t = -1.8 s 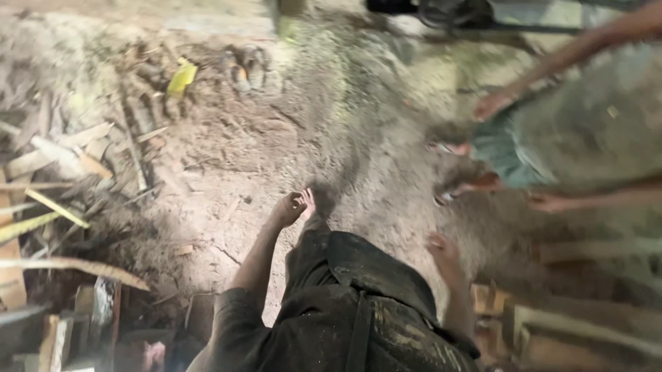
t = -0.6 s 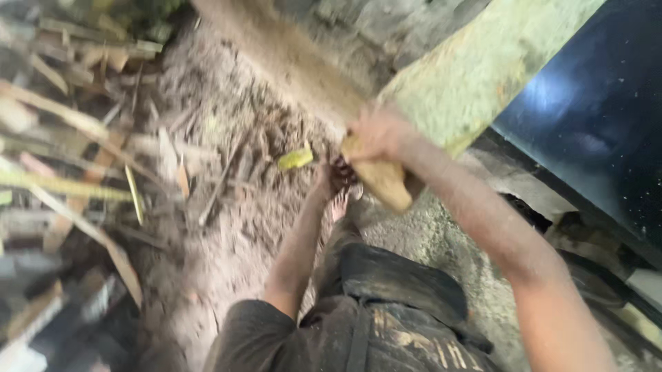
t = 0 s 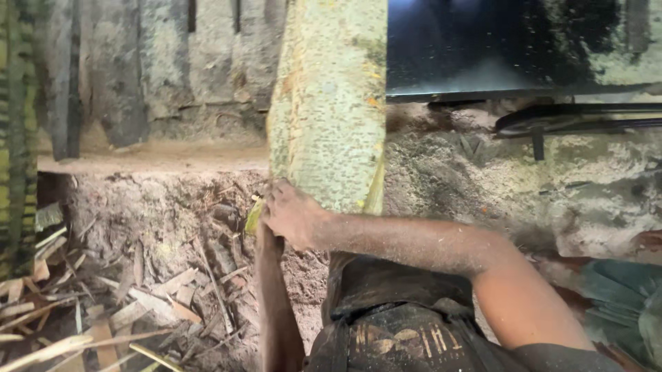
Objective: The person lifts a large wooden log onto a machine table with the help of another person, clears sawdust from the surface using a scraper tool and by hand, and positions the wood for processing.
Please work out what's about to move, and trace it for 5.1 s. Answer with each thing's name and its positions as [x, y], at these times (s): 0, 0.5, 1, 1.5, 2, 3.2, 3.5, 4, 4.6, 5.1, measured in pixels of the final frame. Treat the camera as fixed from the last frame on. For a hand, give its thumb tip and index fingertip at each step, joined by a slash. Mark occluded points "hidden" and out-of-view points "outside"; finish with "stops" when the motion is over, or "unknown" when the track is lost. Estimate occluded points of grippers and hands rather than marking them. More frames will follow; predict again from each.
large wooden log: [329, 103] [431, 135] [473, 154] [453, 156] [444, 153] [460, 149] [453, 111] [443, 98] [449, 92] [443, 93]
left hand: [264, 201]/[283, 198] [358, 192]/[329, 183] [407, 191]/[402, 178] [418, 203]/[409, 181] [420, 210]/[409, 184] [436, 233]/[418, 189] [421, 222]/[395, 180] [414, 228]/[383, 188] [411, 226]/[383, 188] [417, 224]/[393, 184]
right hand: [300, 234]/[271, 206] [405, 249]/[387, 204] [442, 235]/[445, 203] [442, 229]/[457, 189] [454, 225]/[462, 186] [447, 235]/[477, 190] [458, 239]/[473, 196] [454, 221]/[458, 207] [458, 240]/[471, 196] [456, 238]/[473, 195]

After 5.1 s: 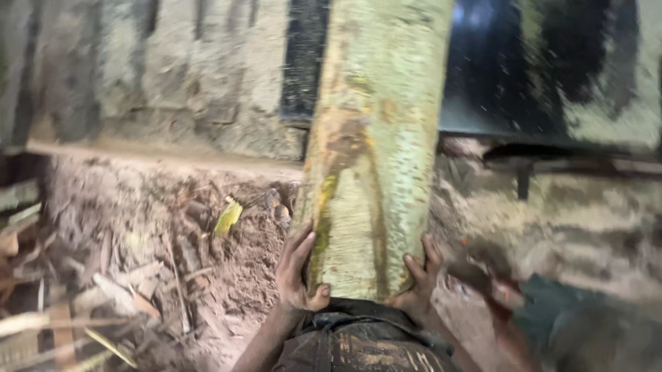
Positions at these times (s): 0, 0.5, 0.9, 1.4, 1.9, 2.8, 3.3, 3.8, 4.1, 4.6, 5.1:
large wooden log: [378, 145] [389, 139] [382, 127] [388, 16] outside hidden hidden hidden hidden hidden hidden
flat metal scraper: [621, 62] [621, 62] [621, 62] [621, 62] [621, 62] outside outside outside [521, 0] [614, 42] [617, 42]
left hand: [326, 286]/[312, 235] [330, 286]/[316, 239] [325, 242]/[314, 201] [331, 60]/[324, 34] outside [395, 80]/[382, 67] [392, 77]/[383, 64] [392, 79]/[384, 70] [394, 86]/[387, 75] [394, 81]/[388, 70] [394, 77]/[385, 67]
right hand: [382, 299]/[408, 255] [388, 300]/[410, 257] [383, 267]/[407, 222] [382, 106]/[413, 61] [511, 63]/[524, 51] outside outside unknown

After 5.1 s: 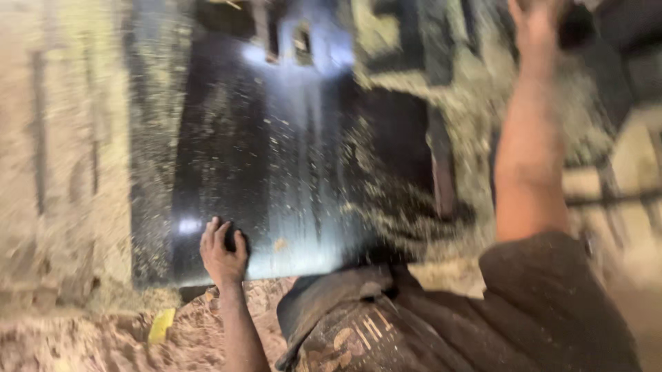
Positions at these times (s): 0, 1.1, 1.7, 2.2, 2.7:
yellow-handled brush: hidden [313, 106] [330, 153] [527, 126] hidden
right hand: outside [316, 124]/[317, 119] [343, 171]/[346, 157] [531, 144]/[533, 123] [428, 133]/[423, 125]

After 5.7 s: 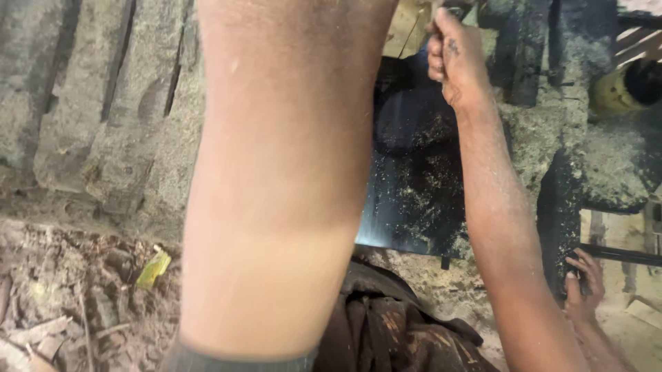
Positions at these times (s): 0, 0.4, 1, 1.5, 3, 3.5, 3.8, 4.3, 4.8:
large wooden log: [405, 29] [405, 29] [405, 29] [405, 29] [368, 59] [376, 78] [386, 86] [391, 100] [387, 122]
right hand: [442, 11]/[430, 32] [417, 183]/[413, 180] [424, 208]/[424, 207] [415, 190]/[417, 195] [420, 181]/[425, 186] [426, 107]/[415, 103] [411, 99]/[415, 90] [406, 116]/[411, 106] [403, 134]/[409, 121]

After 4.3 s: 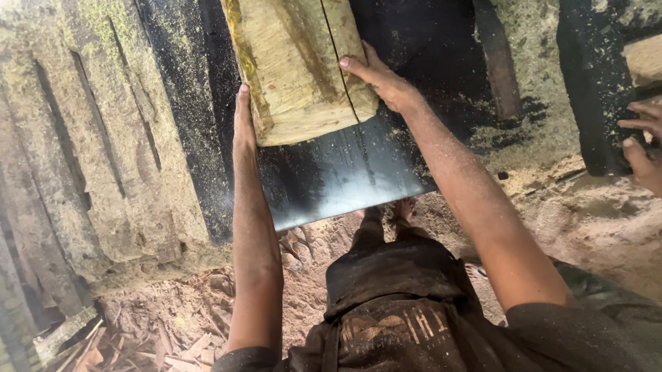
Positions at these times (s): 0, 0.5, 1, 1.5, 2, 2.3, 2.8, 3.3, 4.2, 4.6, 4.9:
large wooden log: [300, 68] [306, 91] [314, 119] [319, 144] [311, 127] [315, 137] [324, 146] [331, 177] [346, 227] [351, 246] [345, 242]
left hand: [243, 88]/[246, 85] [248, 106]/[252, 98] [253, 125]/[257, 113] [259, 143]/[259, 132] [253, 130]/[261, 126] [254, 123]/[259, 116] [263, 140]/[266, 132] [268, 161]/[274, 149] [279, 207]/[282, 189] [287, 225]/[288, 204] [289, 250]/[296, 228]
right hand: [344, 65]/[362, 42] [351, 86]/[367, 60] [359, 104]/[374, 74] [366, 125]/[379, 90] [357, 119]/[377, 74] [358, 100]/[366, 62] [363, 117]/[380, 80] [370, 139]/[379, 102] [383, 184]/[404, 141] [391, 212]/[412, 164] [409, 233]/[424, 188]

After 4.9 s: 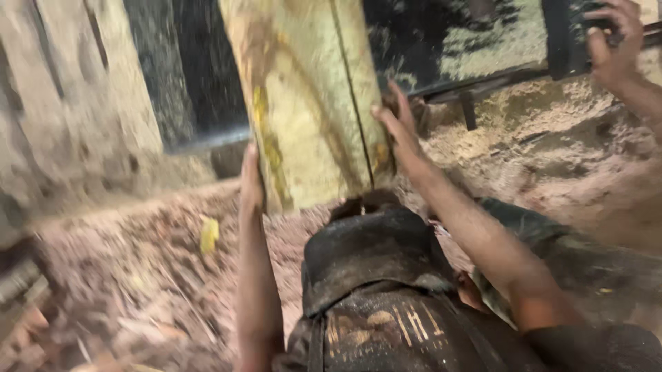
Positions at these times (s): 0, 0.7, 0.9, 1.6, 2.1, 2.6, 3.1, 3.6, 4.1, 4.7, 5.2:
large wooden log: [308, 103] [299, 72] [303, 98] [317, 135] [326, 159] [333, 177] [339, 203] [348, 232] [359, 269] [364, 301] [368, 324]
left hand: [251, 146]/[261, 135] [247, 138]/[260, 135] [245, 153]/[269, 144] [256, 185]/[272, 176] [264, 206]/[280, 195] [269, 229]/[293, 214] [275, 253]/[298, 235] [282, 283]/[292, 262] [292, 316]/[309, 288] [297, 344]/[313, 315] [302, 365]/[324, 341]
right hand: [376, 115]/[394, 84] [389, 104]/[349, 112] [391, 112]/[357, 119] [407, 147]/[379, 149] [413, 172]/[387, 169] [420, 195]/[389, 188] [426, 219]/[405, 208] [435, 250]/[420, 225] [443, 289]/[427, 261] [449, 328]/[430, 296] [454, 355]/[418, 331]

